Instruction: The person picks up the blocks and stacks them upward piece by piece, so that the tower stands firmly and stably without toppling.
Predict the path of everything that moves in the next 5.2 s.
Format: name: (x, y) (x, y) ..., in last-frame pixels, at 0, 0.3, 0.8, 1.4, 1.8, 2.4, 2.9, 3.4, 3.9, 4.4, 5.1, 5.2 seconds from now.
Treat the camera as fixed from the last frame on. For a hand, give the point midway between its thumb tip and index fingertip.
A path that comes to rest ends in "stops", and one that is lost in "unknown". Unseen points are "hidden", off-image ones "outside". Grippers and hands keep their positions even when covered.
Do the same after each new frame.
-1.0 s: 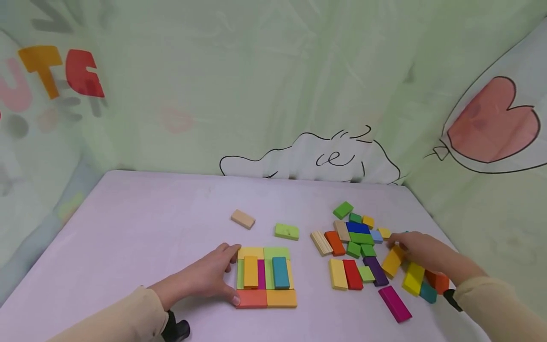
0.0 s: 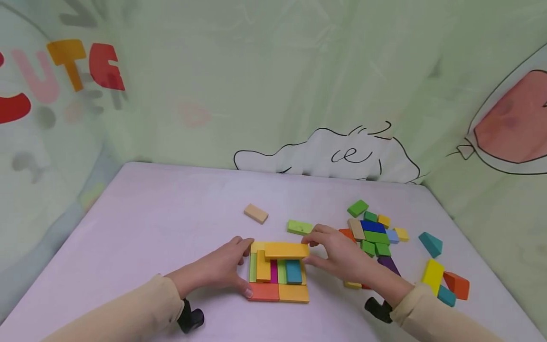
long bright yellow block: (432, 277) (432, 277) (432, 277) (432, 277) (432, 277) (431, 279) (426, 274) (384, 271) (310, 264) (282, 268) stops
right hand: (316, 253) (307, 255) (307, 257) (306, 258) (318, 248) (442, 266) (450, 273) unknown

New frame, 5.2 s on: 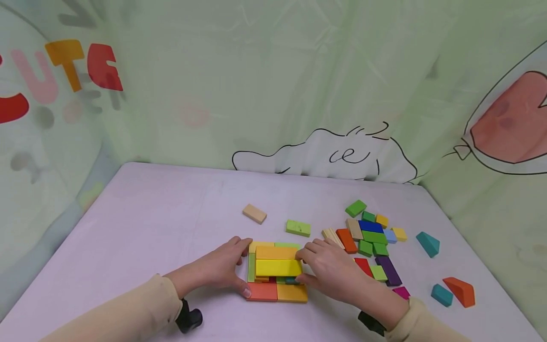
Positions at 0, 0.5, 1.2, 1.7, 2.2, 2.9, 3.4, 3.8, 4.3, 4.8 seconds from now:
light green block: (298, 228) (298, 228) (298, 228) (298, 228) (302, 233) (280, 248) (275, 257) stops
right hand: (309, 271) (294, 261) (292, 261) (315, 226) (314, 234) (295, 249) (289, 259) (288, 258) (304, 263) (299, 266)

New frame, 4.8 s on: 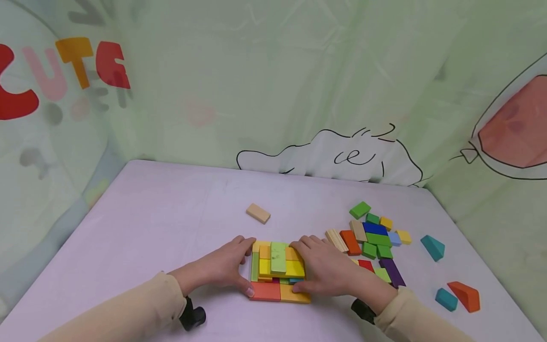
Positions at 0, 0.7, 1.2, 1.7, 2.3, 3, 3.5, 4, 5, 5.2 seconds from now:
right hand: (303, 267) (305, 265) (304, 265) (305, 265) (309, 264) (319, 277) (318, 275) (314, 277) (307, 266) (307, 267)

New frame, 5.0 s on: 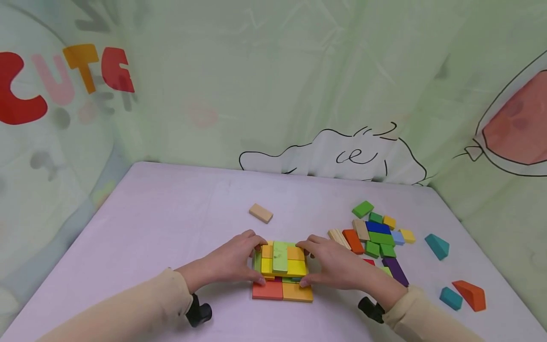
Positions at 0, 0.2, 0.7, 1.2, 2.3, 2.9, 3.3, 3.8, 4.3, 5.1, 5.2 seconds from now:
dark orange rectangular block: (353, 241) (353, 241) (353, 241) (353, 241) (353, 241) (353, 241) (353, 241) (352, 241) (339, 237) (294, 258) (294, 258)
right hand: (310, 265) (310, 266) (309, 266) (310, 267) (293, 258) (325, 235) (348, 239) (362, 244) (351, 241) (308, 260) (307, 260)

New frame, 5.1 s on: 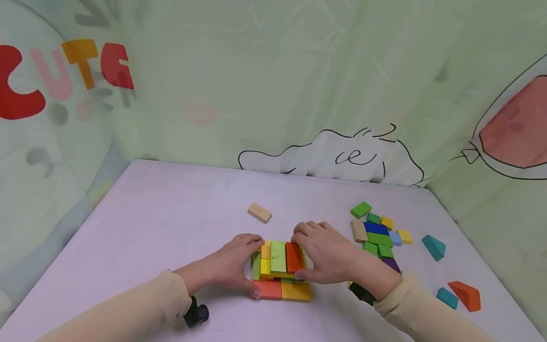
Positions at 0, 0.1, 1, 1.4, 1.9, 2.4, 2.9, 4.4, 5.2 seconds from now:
short pale yellow block: (354, 275) (354, 275) (354, 275) (354, 275) (349, 276) (346, 279) (303, 246) (285, 247) (285, 247)
red rectangular block: (370, 274) (370, 274) (370, 274) (370, 274) (370, 274) (370, 274) hidden (369, 276) (348, 280)
right hand: (307, 260) (306, 260) (331, 228) (365, 270) (359, 281) (363, 278) (327, 251) (365, 266) (367, 284)

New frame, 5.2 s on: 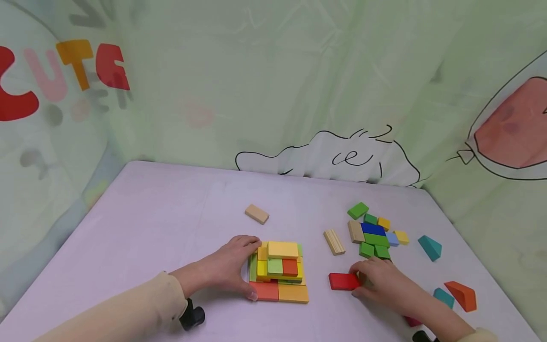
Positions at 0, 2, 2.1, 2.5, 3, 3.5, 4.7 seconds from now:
red rectangular block: (344, 281) (285, 265) stops
right hand: (364, 284) (310, 266) (310, 266) (307, 263) (290, 257) stops

